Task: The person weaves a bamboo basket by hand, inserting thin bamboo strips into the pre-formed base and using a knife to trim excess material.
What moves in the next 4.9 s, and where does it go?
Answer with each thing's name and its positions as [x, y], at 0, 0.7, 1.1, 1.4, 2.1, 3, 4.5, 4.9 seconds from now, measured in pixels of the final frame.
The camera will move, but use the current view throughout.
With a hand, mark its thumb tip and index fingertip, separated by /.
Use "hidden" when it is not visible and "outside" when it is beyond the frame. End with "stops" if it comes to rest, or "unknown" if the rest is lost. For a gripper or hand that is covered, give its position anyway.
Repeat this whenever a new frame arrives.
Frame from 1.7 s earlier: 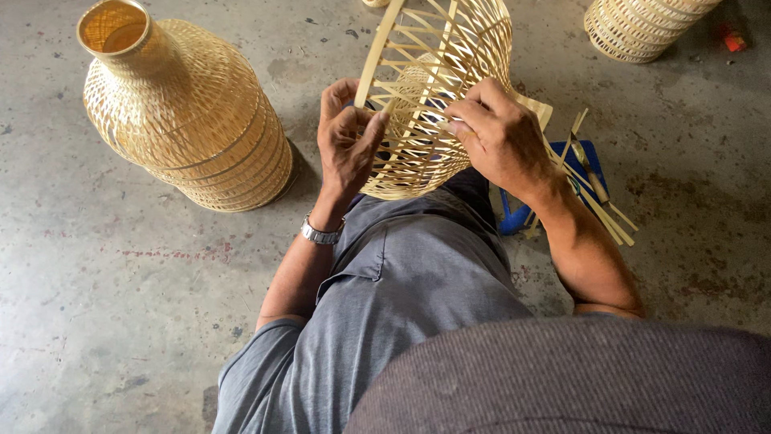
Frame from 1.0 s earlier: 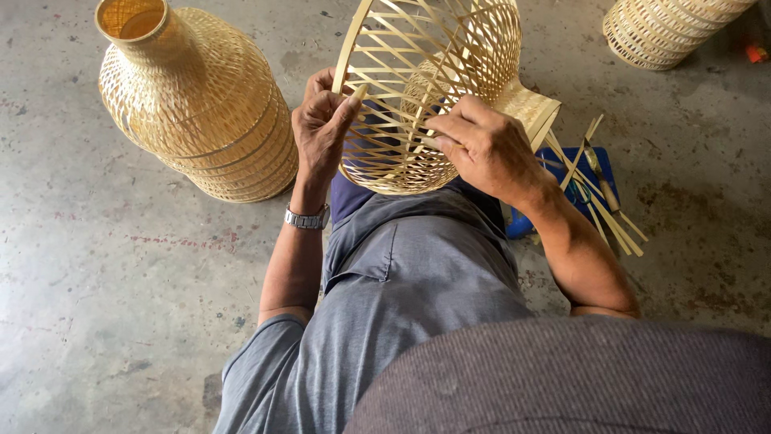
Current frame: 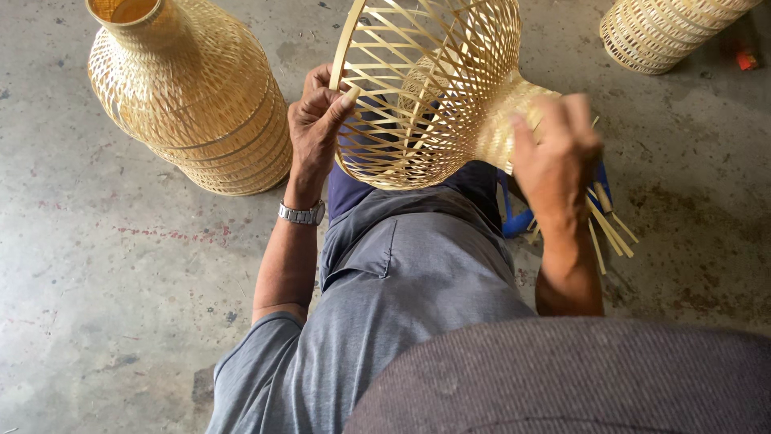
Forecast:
open-weave bamboo basket with narrow neck: [440, 90] [441, 91] [466, 74] [467, 75] [469, 82] [459, 93] [458, 96] [448, 97]
left hand: [353, 99]/[353, 109] [340, 116]/[333, 109] [368, 130]/[360, 119] [367, 129]/[364, 114] [369, 130]/[370, 115] [368, 147]/[369, 136] [373, 141]/[373, 118] [366, 147]/[364, 117]
right hand: [513, 120]/[535, 112] [490, 153]/[498, 161] [495, 152]/[504, 152] [496, 158]/[506, 158] [493, 151]/[520, 171] [485, 142]/[511, 158] [482, 140]/[503, 150] [479, 135]/[504, 146]

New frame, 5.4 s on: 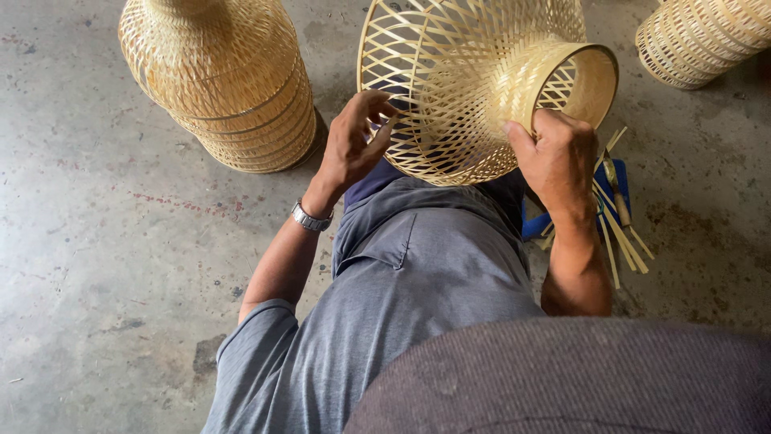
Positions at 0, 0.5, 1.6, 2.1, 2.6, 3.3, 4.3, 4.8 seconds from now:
open-weave bamboo basket with narrow neck: [479, 84] [478, 84] [480, 87] [480, 87] [477, 88] [474, 87] [492, 107] [494, 109]
left hand: [388, 127]/[384, 100] [379, 119]/[365, 103] [378, 106]/[372, 99] [373, 112]/[374, 103] [373, 106]/[369, 103] [382, 82]/[379, 92] [441, 80]/[437, 61] [442, 93]/[430, 79]
right hand: [507, 123]/[530, 133] [525, 119]/[538, 122] [528, 125]/[536, 122] [529, 126]/[536, 119] [531, 131]/[539, 134] [564, 149]/[575, 151] [491, 105]/[490, 113] [491, 119]/[494, 122]

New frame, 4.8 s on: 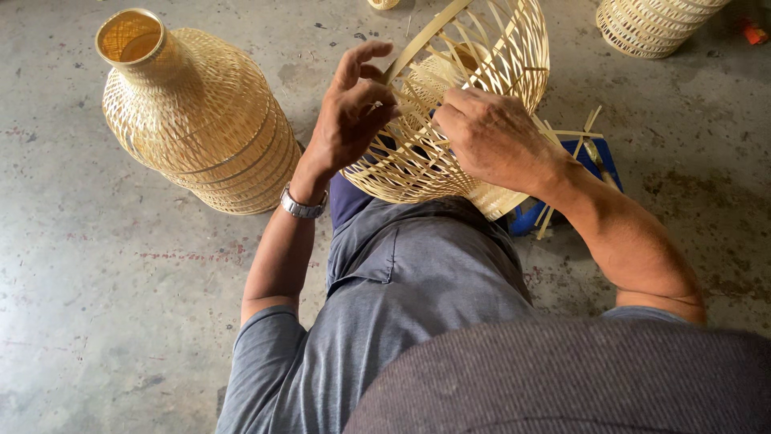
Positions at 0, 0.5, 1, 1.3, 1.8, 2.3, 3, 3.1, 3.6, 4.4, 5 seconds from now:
thin bamboo strip: [566, 133] [579, 139] [590, 140] [612, 235] hidden hidden hidden hidden hidden hidden [532, 120]
left hand: [404, 111]/[389, 101] [406, 102]/[395, 107] [406, 102]/[388, 111] [406, 101]/[393, 107] [407, 102]/[395, 103] [411, 108]/[398, 107] [395, 101]/[384, 101] [393, 99]/[382, 104] [390, 96]/[375, 96] [370, 95]/[381, 89] [370, 127]/[377, 101]
right hand: [455, 127]/[458, 130] [457, 126]/[458, 130] [452, 136]/[462, 135] [453, 132]/[467, 141] [454, 149]/[452, 144] [461, 150]/[453, 147] [462, 154]/[455, 144] [465, 150]/[457, 145] [459, 152]/[458, 146] [431, 149]/[429, 126] [395, 105]/[382, 86]

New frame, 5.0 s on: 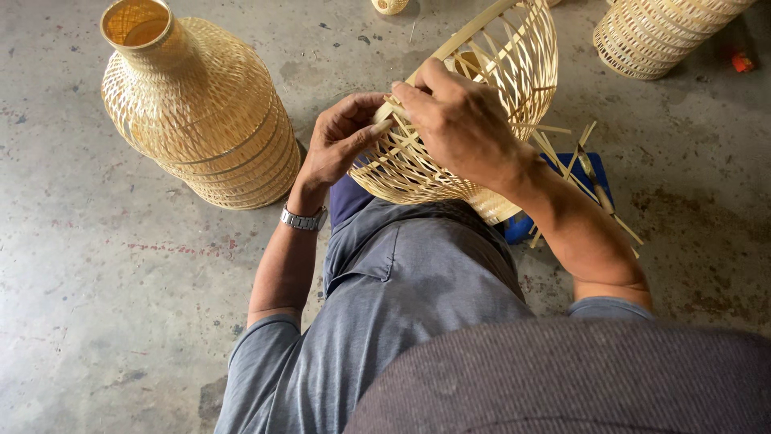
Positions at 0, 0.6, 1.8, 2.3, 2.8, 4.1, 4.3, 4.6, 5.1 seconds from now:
thin bamboo strip: [542, 128] hidden hidden hidden [547, 124] [548, 126] [548, 126] [547, 133] [536, 162]
left hand: [381, 125]/[389, 100] [391, 95]/[394, 80] [385, 74]/[390, 75] [383, 91]/[395, 74] [388, 96]/[401, 77] stops
right hand: [408, 105]/[398, 86] [444, 113]/[442, 104] [411, 86]/[424, 85] [407, 91]/[412, 86] [425, 108]/[424, 105] [428, 102]/[431, 110] [424, 101]/[424, 106] [421, 101]/[426, 105] [420, 102]/[419, 103]

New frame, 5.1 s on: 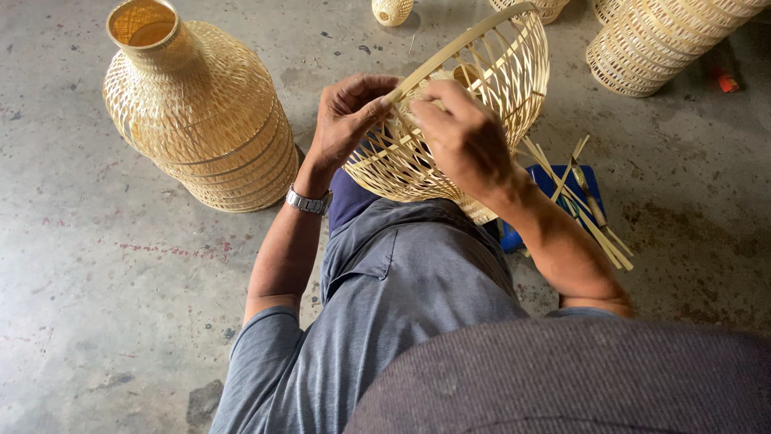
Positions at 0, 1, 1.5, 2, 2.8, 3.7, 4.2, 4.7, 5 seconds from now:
open-weave bamboo basket with narrow neck: [449, 118] [449, 95] [455, 101] [464, 103] [464, 103] [457, 110] [468, 100] stops
thin bamboo strip: [531, 172] [512, 217] [508, 209] [529, 206] [531, 205] [525, 209] hidden hidden hidden
left hand: [390, 100]/[397, 84] [346, 97]/[347, 82] [343, 99]/[344, 82] [348, 110]/[353, 98] [345, 119]/[353, 94] [357, 130]/[358, 104] [398, 143]/[384, 115] [401, 150]/[394, 129] [412, 160]/[401, 131]
right hand: [420, 109]/[419, 110] [508, 158]/[520, 160] [514, 155]/[525, 167] [535, 157]/[541, 160] [537, 165]/[546, 179] [531, 166]/[536, 173] [517, 166]/[528, 174] stops

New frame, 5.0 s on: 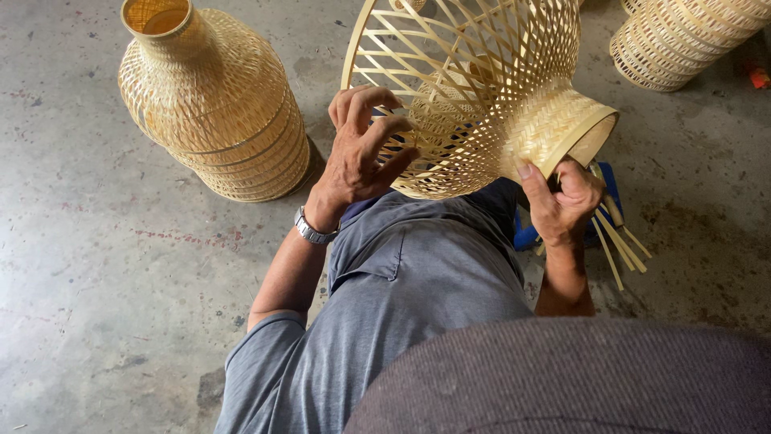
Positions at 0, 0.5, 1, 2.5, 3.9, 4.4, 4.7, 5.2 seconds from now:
open-weave bamboo basket with narrow neck: [476, 96] [479, 94] [485, 90] [471, 113] [461, 106] [453, 92] [456, 84] [458, 95]
left hand: [420, 154]/[408, 125] [401, 137]/[388, 117] [350, 103]/[358, 80] [413, 95]/[423, 77] [386, 93]/[393, 72] [348, 86]/[350, 70] [342, 87]/[347, 72] [392, 102]/[342, 59]
right hand: [526, 163]/[533, 170] [525, 166]/[535, 171] [529, 168]/[539, 170] [441, 127]/[455, 122] [464, 136]/[471, 131] [539, 161]/[551, 158] [504, 152]/[526, 171] [499, 142]/[520, 165]

